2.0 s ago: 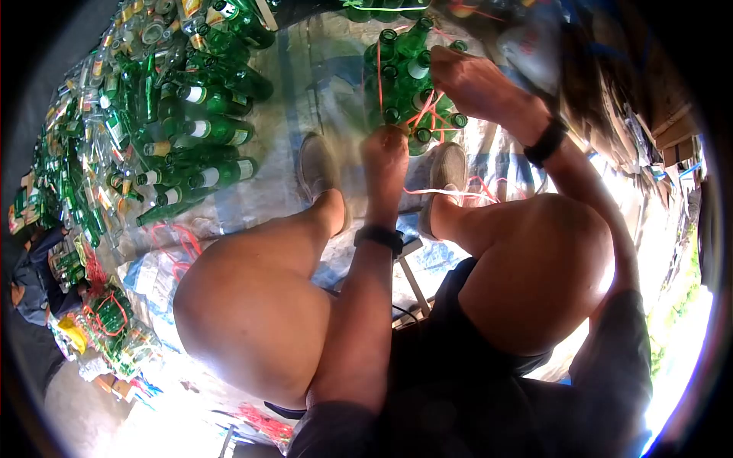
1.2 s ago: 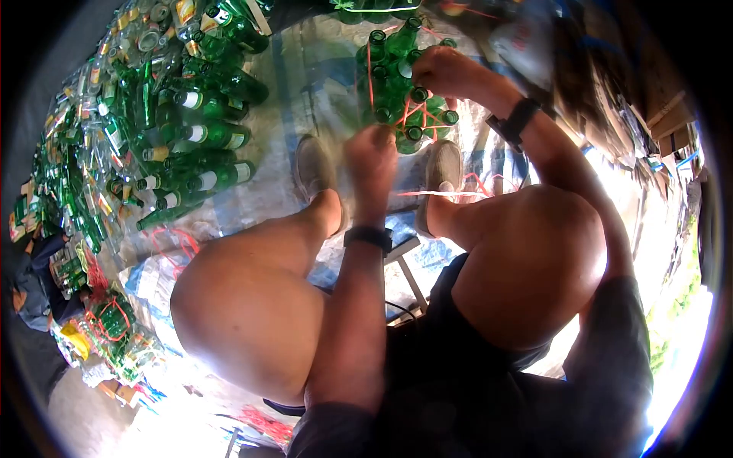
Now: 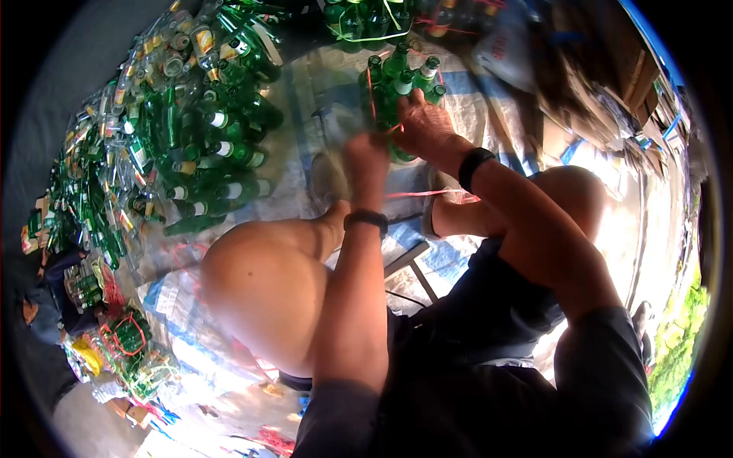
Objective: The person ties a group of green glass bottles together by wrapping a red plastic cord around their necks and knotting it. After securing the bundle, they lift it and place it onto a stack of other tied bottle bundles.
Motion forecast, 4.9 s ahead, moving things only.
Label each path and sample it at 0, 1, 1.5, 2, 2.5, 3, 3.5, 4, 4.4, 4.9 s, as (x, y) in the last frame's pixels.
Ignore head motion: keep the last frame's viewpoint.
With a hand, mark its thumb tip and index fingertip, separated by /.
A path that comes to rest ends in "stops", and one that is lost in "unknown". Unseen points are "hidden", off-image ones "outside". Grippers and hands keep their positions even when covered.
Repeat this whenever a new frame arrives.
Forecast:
bundle of green glass bottles: (401, 101) (398, 102) (401, 98) (400, 98) (400, 99) (392, 114) (390, 121) stops
red plastic cord: (392, 129) (395, 130) (395, 123) (381, 121) (377, 121) (385, 144) (398, 156) stops
left hand: (381, 129)/(382, 136) (390, 129)/(386, 136) (390, 108)/(388, 110) (375, 113)/(373, 111) (377, 117)/(373, 117) (390, 146)/(388, 146) (409, 156)/(405, 161) (403, 158)/(403, 159) stops
right hand: (394, 129)/(406, 103) (408, 128)/(410, 110) (406, 123)/(411, 114) (403, 126)/(407, 106) (413, 138)/(416, 131) (438, 142)/(427, 131) (444, 140)/(432, 130) (455, 123)/(445, 103) (583, 90)/(582, 82) (673, 153)/(673, 138)

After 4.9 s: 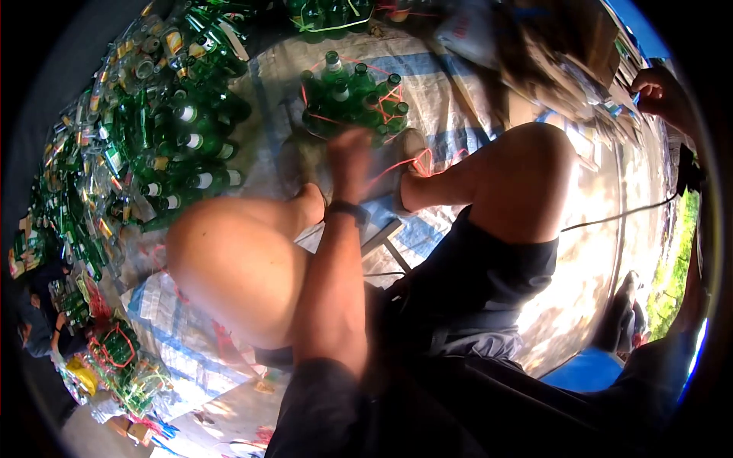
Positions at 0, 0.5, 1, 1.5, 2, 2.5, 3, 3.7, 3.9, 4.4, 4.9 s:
right hand: (639, 101)/(637, 87) (556, 308)/(555, 310) (595, 325)/(598, 323) (484, 233)/(450, 211) (375, 118)/(367, 118) (371, 122)/(364, 128) (366, 125)/(360, 136) (376, 122)/(362, 125) (378, 120)/(364, 121) (386, 108)/(377, 108) (382, 88)/(386, 85)

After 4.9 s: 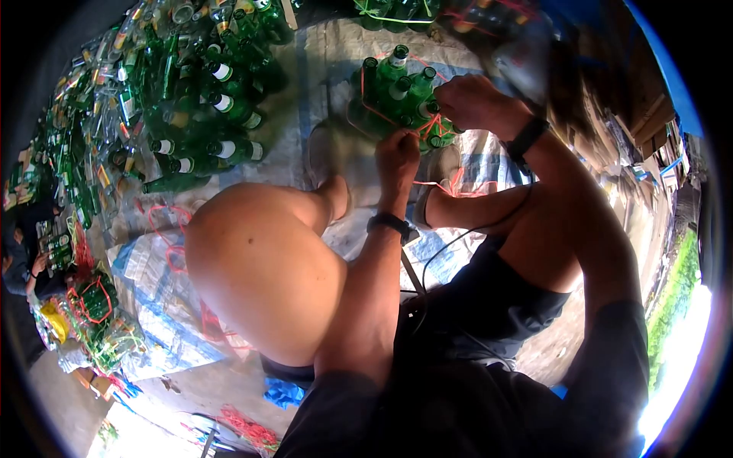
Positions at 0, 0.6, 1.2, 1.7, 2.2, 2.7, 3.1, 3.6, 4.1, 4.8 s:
red plastic cord: (425, 126) (429, 122) (428, 122) (422, 124) (420, 123) (410, 130) (404, 127) (408, 126) (418, 120) (403, 102)
left hand: (410, 132)/(415, 133) (413, 130)/(417, 132) (416, 127)/(420, 127) (419, 128)/(420, 130) (405, 130)/(411, 129) (402, 129)/(402, 133) (399, 124)/(395, 129) (399, 125)/(398, 123) (416, 113)/(411, 115) (401, 99)/(402, 100)
right hand: (447, 101)/(451, 99) (454, 99)/(447, 92) (452, 88)/(444, 85) (436, 85)/(437, 85) (438, 95)/(436, 97) (418, 130)/(430, 100) (417, 119)/(430, 103) (421, 120)/(431, 96) (419, 121)/(431, 103) (424, 114)/(432, 103)

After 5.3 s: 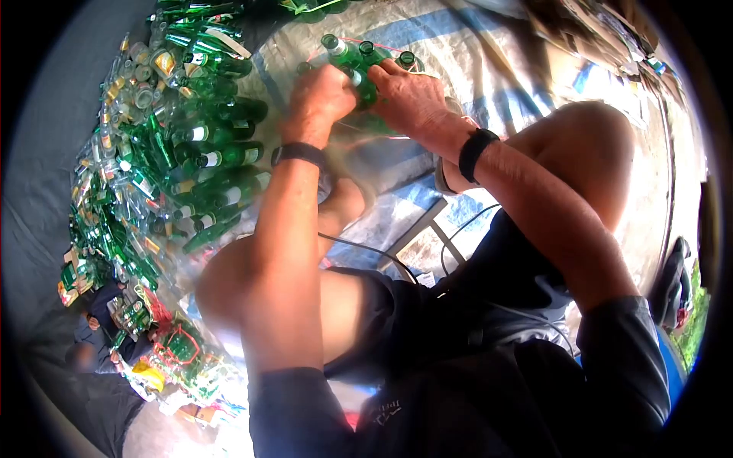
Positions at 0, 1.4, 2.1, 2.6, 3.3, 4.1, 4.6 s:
red plastic cord: (353, 92) (325, 115) (333, 119) (339, 122) (336, 121) (346, 117) (342, 113)
left hand: (350, 88)/(345, 85) (340, 111)/(339, 106) (346, 116)/(342, 114) (350, 114)/(347, 110) (346, 114)/(342, 111) (348, 121)/(345, 116) (341, 115)/(347, 119)
right hand: (376, 99)/(378, 78) (375, 90)/(374, 80) (367, 102)/(374, 80) (370, 104)/(373, 77) (361, 107)/(368, 82) (372, 106)/(371, 93) (363, 95)/(342, 102)

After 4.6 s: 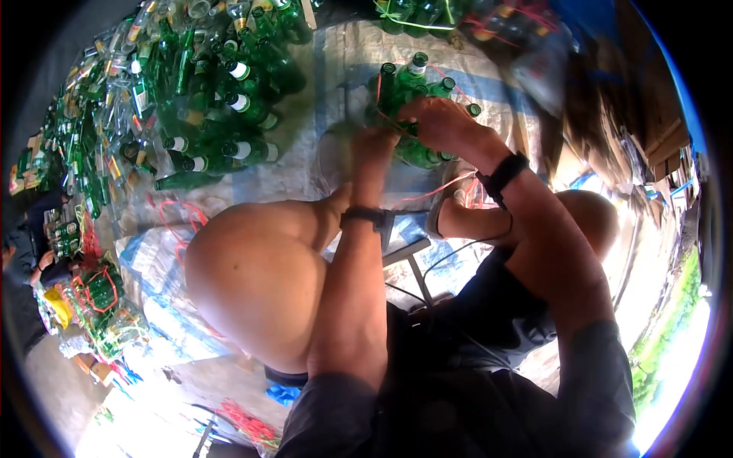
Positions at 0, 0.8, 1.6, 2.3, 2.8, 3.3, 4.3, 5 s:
red plastic cord: (397, 125) (394, 120) (407, 115) (415, 112) (412, 114) (404, 115) (395, 120) (401, 111)
left hand: (395, 126)/(395, 132) (388, 125)/(389, 123) (402, 113)/(400, 119) (404, 117)/(404, 122) (403, 118)/(402, 120) (383, 124)/(385, 128) (379, 125)/(379, 129) (394, 93)/(396, 91)
right hand: (429, 119)/(405, 116) (430, 125)/(402, 120) (430, 103)/(427, 99) (441, 75)/(446, 74) (427, 71)/(431, 72) (428, 76)/(431, 84) (403, 114)/(418, 85) (398, 104)/(418, 87)

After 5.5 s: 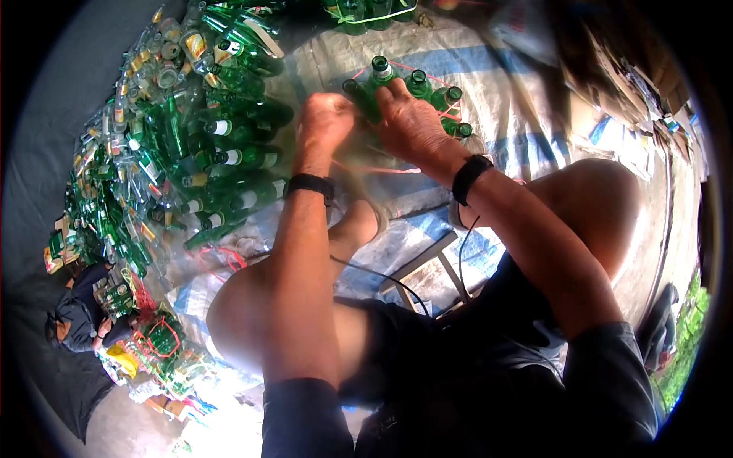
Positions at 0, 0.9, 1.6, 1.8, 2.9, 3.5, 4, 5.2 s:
bundle of green glass bottles: (403, 110) (403, 118) (394, 121) (395, 125) (386, 142) (388, 135) stops
red plastic cord: (356, 117) (354, 122) (361, 149) (369, 165) (387, 189) (386, 188) (380, 187) (372, 184)
left hand: (349, 105)/(349, 105) (350, 115)/(351, 116) (352, 142)/(346, 138) (366, 166)/(363, 159) (384, 188)/(384, 180) (382, 183)/(385, 179) (384, 179)/(382, 182) (373, 178)/(373, 181)
right hand: (386, 118)/(387, 98) (446, 129)/(454, 106) (457, 109)/(449, 100) (450, 95)/(440, 87) (401, 177)/(387, 176) (389, 173)/(389, 173) (387, 182)/(388, 185) (394, 182)/(392, 180)

